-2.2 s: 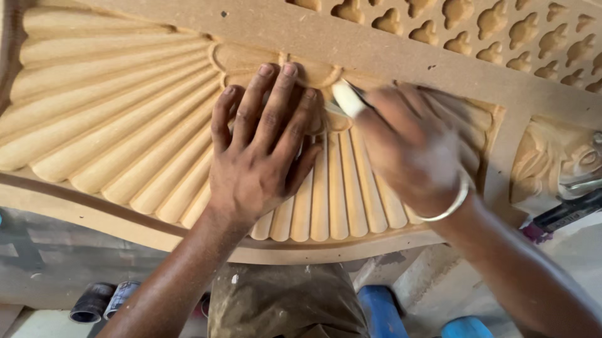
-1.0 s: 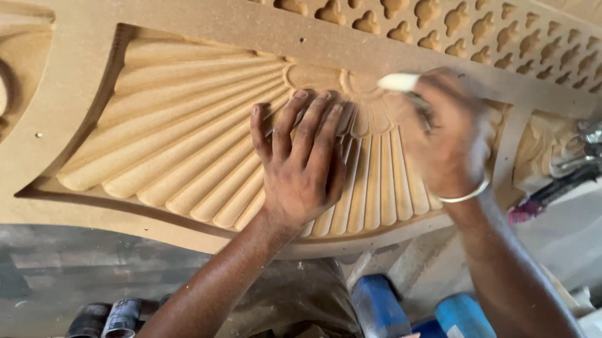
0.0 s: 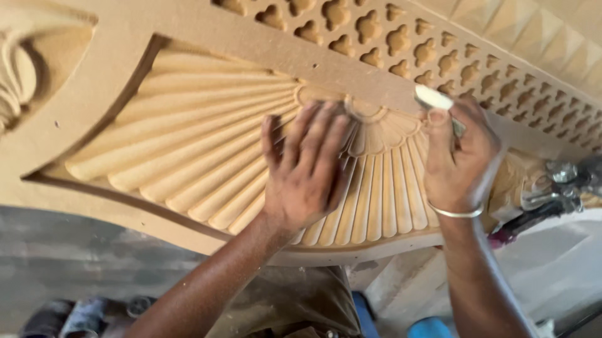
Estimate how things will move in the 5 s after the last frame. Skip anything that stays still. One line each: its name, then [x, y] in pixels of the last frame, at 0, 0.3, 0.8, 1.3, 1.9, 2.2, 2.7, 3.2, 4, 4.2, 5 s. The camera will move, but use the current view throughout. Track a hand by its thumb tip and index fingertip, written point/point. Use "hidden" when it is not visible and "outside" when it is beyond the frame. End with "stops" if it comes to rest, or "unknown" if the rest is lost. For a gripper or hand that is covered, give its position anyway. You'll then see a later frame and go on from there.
folded grey sandpaper: [450, 122] [383, 115] [352, 120] [345, 131] [331, 131] [332, 128] [333, 124] [336, 123] [341, 121] [334, 118] [301, 105]
left hand: [345, 157]/[336, 112] [364, 176]/[362, 131] [305, 143]/[293, 105] [306, 141]/[295, 105] [311, 142]/[293, 109] [308, 137]/[289, 103] [308, 139]/[286, 103] [306, 136]/[282, 96] [251, 125]/[213, 80] [247, 123]/[221, 82] [244, 121]/[216, 78]
right hand: [417, 106]/[419, 90] [377, 130]/[390, 119] [355, 127]/[369, 116] [338, 133]/[346, 124] [333, 124]/[341, 124] [344, 120]/[356, 121] [321, 111]/[333, 111] [320, 103]/[333, 106] [341, 139]/[342, 131] [315, 126]/[319, 123] [307, 113]/[308, 118]

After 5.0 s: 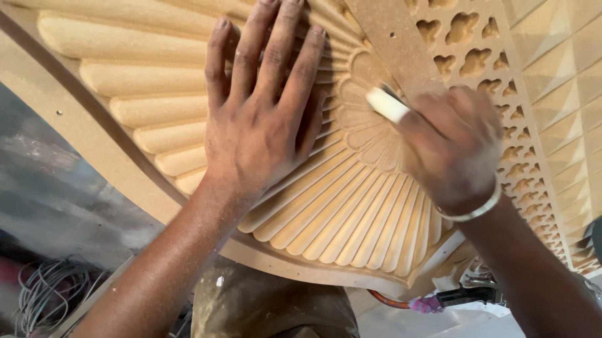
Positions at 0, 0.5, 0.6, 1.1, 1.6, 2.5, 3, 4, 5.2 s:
folded grey sandpaper: [389, 94] [363, 54] [389, 79] [363, 63] [329, 153] hidden hidden hidden hidden
left hand: [322, 89]/[318, 20] [319, 84]/[313, 17] [319, 79]/[311, 10] [341, 128]/[352, 69] [332, 172]/[333, 134] [357, 179]/[365, 173] [359, 168]/[360, 170] [342, 166]/[343, 164] [362, 157]/[370, 159]
right hand: [394, 105]/[390, 112] [390, 96]/[390, 104] [383, 97]/[389, 105] [379, 116]/[384, 102] [440, 194]/[428, 175] [461, 197]/[447, 165] [464, 190]/[446, 161] [468, 191]/[449, 158] [469, 185]/[440, 165]

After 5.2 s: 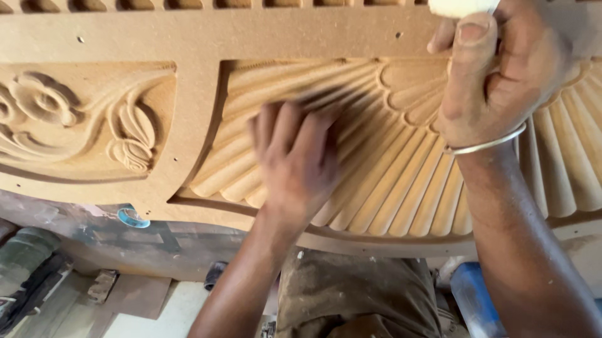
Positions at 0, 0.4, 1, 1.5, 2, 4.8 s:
left hand: [335, 101]/[344, 97] [356, 98]/[351, 94] [341, 112]/[345, 103] [340, 111]/[341, 101] [330, 112]/[339, 99] [351, 136]/[347, 123]
right hand: [480, 34]/[449, 30] [474, 35]/[447, 27] outside/[459, 13] [491, 4]/[460, 9] [483, 0]/[452, 8] unknown

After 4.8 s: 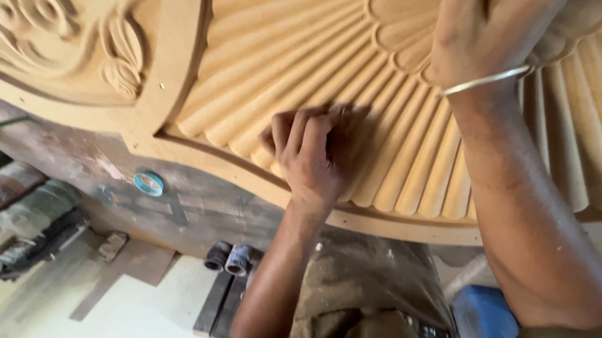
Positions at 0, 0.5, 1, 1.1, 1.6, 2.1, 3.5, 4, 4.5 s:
folded grey sandpaper: hidden hidden hidden [275, 176] [347, 80] hidden hidden hidden hidden
left hand: [354, 98]/[352, 83] [351, 97]/[356, 82] [313, 139]/[304, 131] [297, 153]/[293, 150] [288, 103]/[274, 76] [279, 82]/[262, 43] [277, 86]/[255, 49] [275, 86]/[257, 56] [273, 87]/[254, 68]

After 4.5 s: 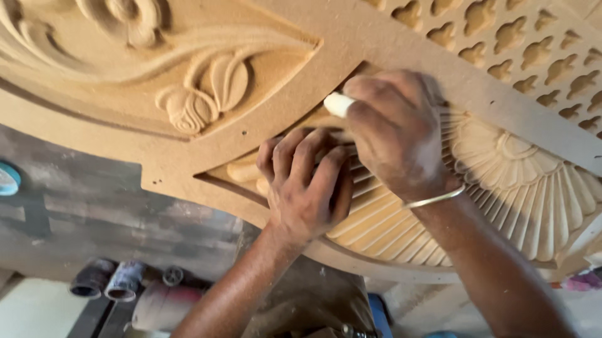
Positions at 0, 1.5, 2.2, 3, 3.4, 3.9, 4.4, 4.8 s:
left hand: [345, 174]/[341, 154] [301, 164]/[285, 133] [300, 173]/[295, 144] [260, 176]/[232, 162] [258, 171]/[209, 153] [252, 172]/[203, 154] [245, 168]/[199, 149] [234, 169]/[201, 145]
right hand: [365, 121]/[372, 120] [374, 122]/[368, 129] [354, 115]/[354, 124] [289, 145]/[297, 143] [273, 144]/[280, 150] [273, 154]/[272, 151] [312, 157]/[313, 153] [291, 161]/[292, 161]

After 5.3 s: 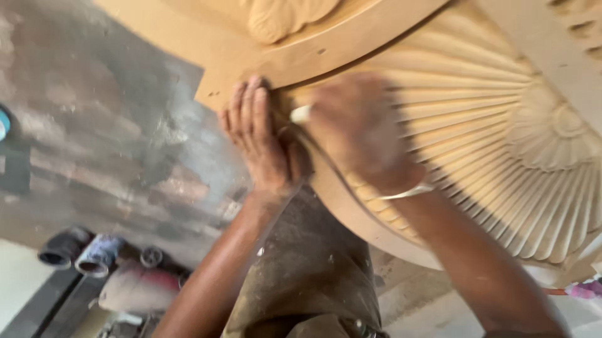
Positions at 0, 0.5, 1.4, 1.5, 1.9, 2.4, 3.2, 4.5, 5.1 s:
folded grey sandpaper: hidden outside outside [584, 35] [563, 28] [537, 33] [556, 36] [554, 47] [564, 46]
left hand: [279, 132]/[260, 92] [491, 134]/[480, 61] [537, 67]/outside [518, 62]/outside [511, 48]/outside [510, 37]/outside [509, 39]/outside [506, 38]/outside [494, 35]/outside
right hand: [337, 120]/[341, 119] outside [590, 64]/outside [579, 30]/[599, 19] [557, 32]/[577, 26] [554, 42]/[570, 40] [549, 31]/[571, 35] [545, 43]/[559, 48] [554, 41]/[569, 44]

